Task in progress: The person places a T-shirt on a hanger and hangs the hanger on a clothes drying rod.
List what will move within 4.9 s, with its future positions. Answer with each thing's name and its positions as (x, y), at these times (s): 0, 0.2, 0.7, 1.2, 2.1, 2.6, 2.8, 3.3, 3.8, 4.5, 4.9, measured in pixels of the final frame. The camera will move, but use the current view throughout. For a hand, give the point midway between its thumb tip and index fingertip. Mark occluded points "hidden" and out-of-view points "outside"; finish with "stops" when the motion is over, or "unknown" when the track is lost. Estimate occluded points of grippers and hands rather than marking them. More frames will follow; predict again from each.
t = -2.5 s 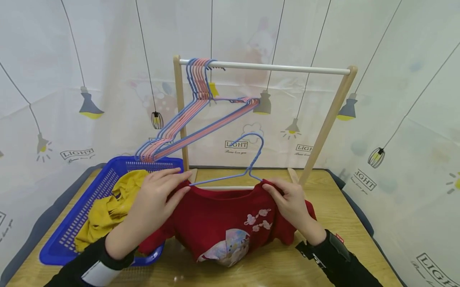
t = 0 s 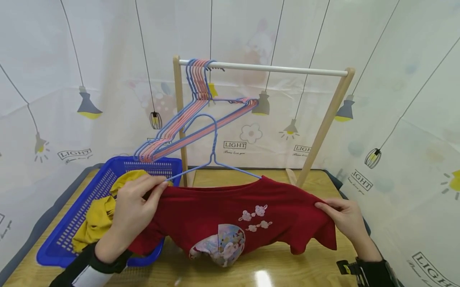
dark red T-shirt: (231, 218) (231, 220) (225, 222) (232, 223) (236, 219) (234, 220) (232, 215) (233, 215) (239, 219) (253, 213) (267, 209)
blue wire hanger: (213, 166) (216, 169) (237, 170) (253, 171) (257, 170) (246, 169) (238, 164) (235, 165) (255, 170) (280, 163) (301, 160)
left hand: (171, 182) (174, 183) (193, 182) (205, 180) (198, 180) (197, 179) (189, 176) (186, 176) (205, 177) (203, 167) (196, 165)
right hand: (312, 200) (310, 203) (289, 188) (284, 189) (288, 187) (289, 190) (302, 195) (314, 201) (298, 193) (314, 188) (332, 187)

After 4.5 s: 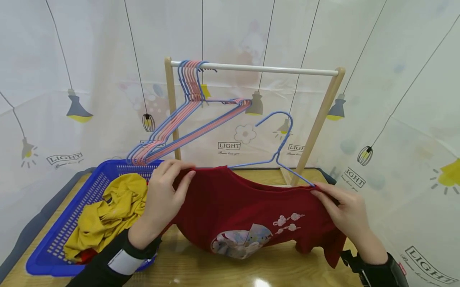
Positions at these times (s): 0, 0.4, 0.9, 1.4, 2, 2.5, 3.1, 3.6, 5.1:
dark red T-shirt: (248, 214) (263, 209) (281, 197) (292, 174) (292, 158) (290, 164) (289, 165) (289, 165) (296, 162)
blue wire hanger: (274, 163) (295, 159) (314, 142) (328, 119) (322, 100) (314, 108) stops
left hand: (198, 169) (190, 167) (180, 174) (166, 181) (162, 184) (158, 186) (147, 189) (138, 196) (134, 209)
right hand: (308, 187) (325, 185) (341, 177) (347, 155) (338, 135) (330, 140) (329, 141) (329, 140) (189, 130)

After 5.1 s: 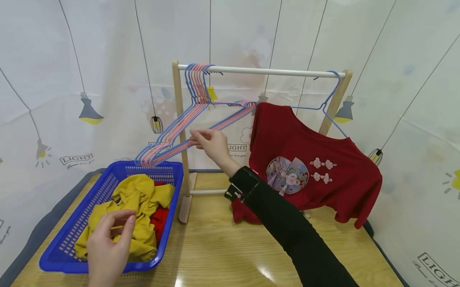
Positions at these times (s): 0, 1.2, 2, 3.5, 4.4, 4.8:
blue wire hanger: (210, 116) (214, 118) (221, 123) (259, 184) (270, 192) (277, 189)
left hand: (140, 209) (141, 209) (140, 210) (128, 209) (111, 164) (129, 170)
right hand: (195, 132) (197, 121) (209, 120) (258, 195) (285, 196) (296, 197)

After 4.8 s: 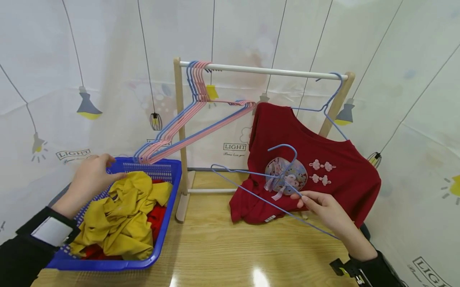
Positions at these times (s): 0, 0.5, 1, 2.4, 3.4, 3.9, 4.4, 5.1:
blue wire hanger: (276, 190) (282, 190) (280, 192) (298, 192) (294, 192) stops
yellow T-shirt: (122, 216) (126, 216) (128, 219) (195, 223) (213, 243) (213, 243) (213, 245) (208, 255)
left hand: (127, 168) (150, 188) (146, 200) (192, 199) (203, 216) (202, 224) (220, 228) (222, 233)
right hand: (295, 198) (301, 196) (299, 198) (313, 198) (308, 197) stops

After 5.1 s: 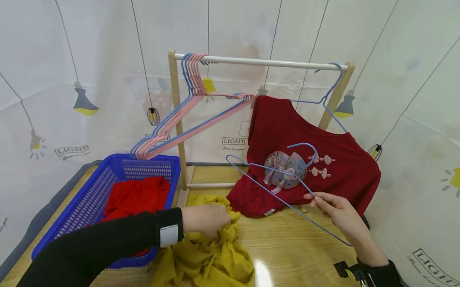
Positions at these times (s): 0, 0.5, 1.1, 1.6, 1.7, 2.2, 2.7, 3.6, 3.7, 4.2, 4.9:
blue wire hanger: (293, 188) (295, 188) (295, 189) (302, 190) (303, 190) (308, 186) (312, 185) (313, 193) (313, 194) (315, 194) (304, 197)
yellow T-shirt: (207, 249) (232, 233) (231, 233) (231, 235) (230, 234) (229, 215) (228, 203) (221, 224) stops
left hand: (221, 228) (230, 205) (231, 196) (236, 203) (237, 199) (226, 155) (215, 130) (216, 158) (217, 158) (218, 156) (223, 162)
right hand: (307, 194) (308, 194) (308, 195) (313, 195) (315, 195) (321, 194) (324, 194) (329, 203) (329, 204) (334, 205) (322, 207)

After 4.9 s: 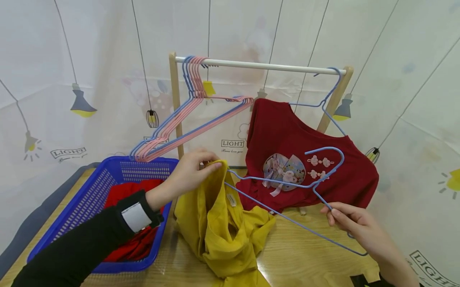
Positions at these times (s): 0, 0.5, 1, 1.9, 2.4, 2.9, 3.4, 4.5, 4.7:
blue wire hanger: (303, 199) (286, 201) (269, 201) (266, 201) (267, 201) (269, 201) (268, 205) (259, 205) (254, 206)
yellow T-shirt: (223, 227) (225, 231) (229, 232) (221, 231) (220, 231) (218, 229) (214, 225) (217, 234) (217, 234)
left hand: (223, 165) (236, 176) (256, 180) (197, 197) (188, 224) (185, 201) (165, 181) (219, 189) (224, 188)
right hand: (322, 209) (306, 205) (290, 201) (285, 203) (287, 203) (289, 204) (287, 208) (278, 207) (274, 208)

